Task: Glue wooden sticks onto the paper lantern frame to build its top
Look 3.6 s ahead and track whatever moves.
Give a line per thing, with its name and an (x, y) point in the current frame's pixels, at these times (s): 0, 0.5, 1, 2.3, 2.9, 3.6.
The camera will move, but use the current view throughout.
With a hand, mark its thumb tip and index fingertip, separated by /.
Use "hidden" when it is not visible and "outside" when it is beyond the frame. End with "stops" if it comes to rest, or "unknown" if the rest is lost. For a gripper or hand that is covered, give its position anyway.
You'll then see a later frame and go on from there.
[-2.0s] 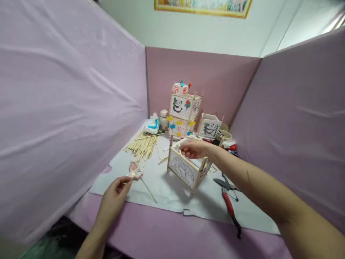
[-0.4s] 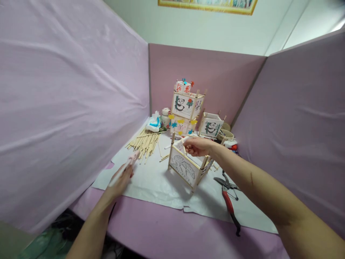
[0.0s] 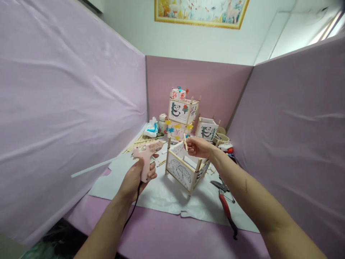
pink hot glue gun: (146, 156) (167, 143) (170, 143) (171, 144) (172, 151) (173, 153)
short wooden stick: (185, 143) (194, 143) (195, 145) (199, 148) (195, 138) (194, 138)
left hand: (145, 156)/(156, 157) (165, 140)/(175, 146) (168, 140)/(178, 149) (172, 142)/(178, 151) (171, 150)/(178, 160) (172, 151)/(179, 163)
right hand: (185, 144)/(187, 144) (192, 143)/(195, 144) (193, 144)/(196, 145) (196, 147)/(198, 148) (192, 138)/(196, 139) (191, 138)/(196, 140)

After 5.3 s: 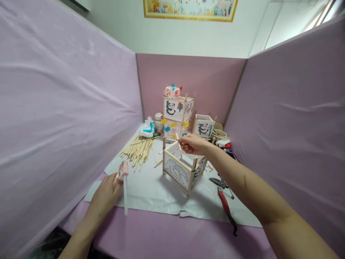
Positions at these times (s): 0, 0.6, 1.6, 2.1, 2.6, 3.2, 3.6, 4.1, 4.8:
pink hot glue gun: (122, 173) (121, 179) (122, 179) (122, 180) (122, 180) (122, 180) (122, 179) (122, 179) (119, 182)
short wooden stick: (178, 142) (173, 149) (173, 150) (173, 151) (173, 151) (173, 151) (173, 150) (176, 145) (177, 146)
left hand: (124, 176)/(123, 181) (124, 183)/(117, 184) (122, 183)/(116, 180) (123, 183)/(117, 180) (122, 183)/(116, 179) (122, 183)/(117, 180) (122, 183)/(117, 180) (122, 182)/(114, 177) (180, 194)/(176, 184)
right hand: (175, 142)/(183, 143) (171, 150)/(178, 151) (171, 150)/(178, 150) (171, 150)/(178, 150) (171, 150)/(176, 151) (171, 151)/(176, 152) (171, 151)/(176, 152) (173, 142)/(177, 148) (218, 158)/(217, 150)

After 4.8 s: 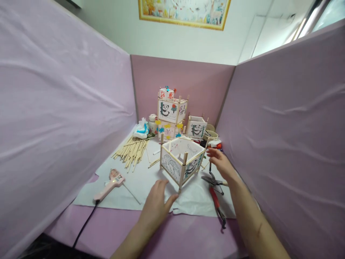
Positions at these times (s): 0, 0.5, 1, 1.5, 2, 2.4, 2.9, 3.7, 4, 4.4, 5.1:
pink hot glue gun: (112, 183) (112, 183) (112, 183) (112, 183) (112, 183) (112, 183) (112, 183) (121, 176) (137, 182) (140, 189) (140, 192)
short wooden stick: (170, 146) (169, 139) (177, 138) hidden hidden hidden hidden hidden hidden hidden hidden
short wooden stick: (154, 164) (154, 164) (154, 164) (154, 164) (151, 162) (150, 161) (162, 195) (167, 191) (166, 192) (165, 191) (164, 193)
left hand: (174, 192)/(170, 182) (164, 173)/(164, 172) (158, 163)/(159, 161) (147, 161)/(149, 162) (157, 157)/(154, 154) (148, 161)/(148, 164) (164, 206)/(163, 210) (122, 179)/(125, 179) (135, 181)/(145, 183) (141, 189)/(150, 187) (139, 193)/(150, 192)
right hand: (209, 157)/(208, 149) (199, 171)/(200, 160) (189, 180)/(190, 166) (198, 181)/(198, 176) (194, 183)/(193, 181) (196, 185)/(195, 181) (162, 190)/(162, 191) (165, 186)/(167, 191) (165, 187)/(165, 191) (163, 187)/(163, 191) (162, 189)/(162, 193)

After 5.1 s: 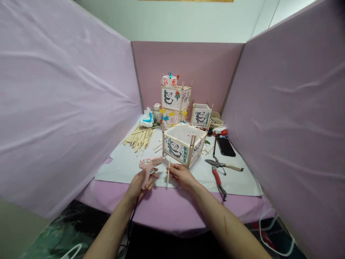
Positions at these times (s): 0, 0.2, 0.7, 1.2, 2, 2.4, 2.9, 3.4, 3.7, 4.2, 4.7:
pink hot glue gun: (148, 169) (148, 168) (150, 169) (149, 170) (150, 170) (150, 170) (150, 170) (150, 179) stops
left hand: (147, 168)/(157, 170) (147, 169)/(157, 171) (149, 169)/(157, 174) (149, 168)/(157, 176) (150, 169)/(157, 177) (149, 169)/(157, 176) (150, 169)/(157, 177) (147, 177)/(155, 188) (147, 179)/(154, 192) stops

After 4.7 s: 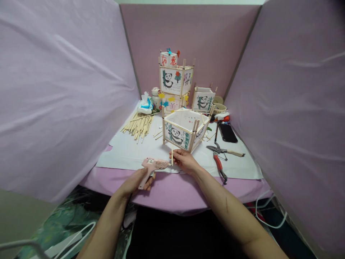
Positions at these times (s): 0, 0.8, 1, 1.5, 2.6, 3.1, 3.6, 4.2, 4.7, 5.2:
pink hot glue gun: (150, 168) (150, 169) (146, 168) hidden (121, 147) stops
paper lantern frame with panda and butterfly drawings: (185, 130) (185, 130) (185, 130) (185, 130) (185, 130) (180, 132) stops
short wooden stick: (172, 158) (173, 158) (173, 158) (181, 145) (172, 114) (170, 116) (170, 118) stops
right hand: (171, 152)/(170, 155) (171, 153)/(171, 155) (172, 153)/(170, 155) (178, 138)/(176, 140) (170, 113)/(172, 113) (170, 115)/(171, 115) (171, 116)/(170, 117) stops

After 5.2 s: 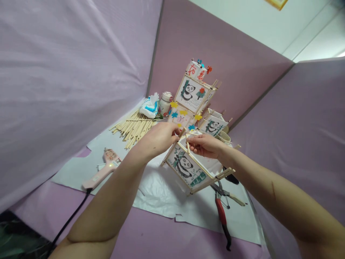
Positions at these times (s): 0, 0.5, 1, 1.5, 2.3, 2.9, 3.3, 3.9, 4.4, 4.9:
pink hot glue gun: (106, 168) (106, 168) (106, 168) (106, 168) (106, 168) (106, 168) (106, 168) (106, 168) (110, 167) (147, 197)
paper lantern frame with panda and butterfly drawings: (191, 163) (191, 164) (192, 163) (195, 162) (198, 162) stops
short wooden stick: (188, 145) (187, 145) (188, 146) (189, 143) (191, 134) stops
short wooden stick: (158, 153) (158, 153) (158, 153) (158, 153) (158, 153) (158, 153) (158, 154) (175, 202) (172, 206) (178, 204)
left hand: (178, 137)/(180, 140) (178, 137)/(180, 140) (177, 137)/(181, 139) (184, 136)/(181, 138) (188, 124)/(185, 129) (156, 144)/(156, 146) (154, 157)/(155, 159) (164, 209)/(161, 203) (108, 176)/(101, 165) (150, 202)/(145, 192)
right hand: (184, 140)/(187, 143) (184, 141)/(187, 144) (183, 141)/(187, 144) (257, 130)/(248, 134) (235, 168)/(230, 163) (263, 196)/(262, 194) (223, 222)/(222, 220) (178, 205)/(175, 207) (174, 209)/(170, 206) (182, 208)/(174, 204)

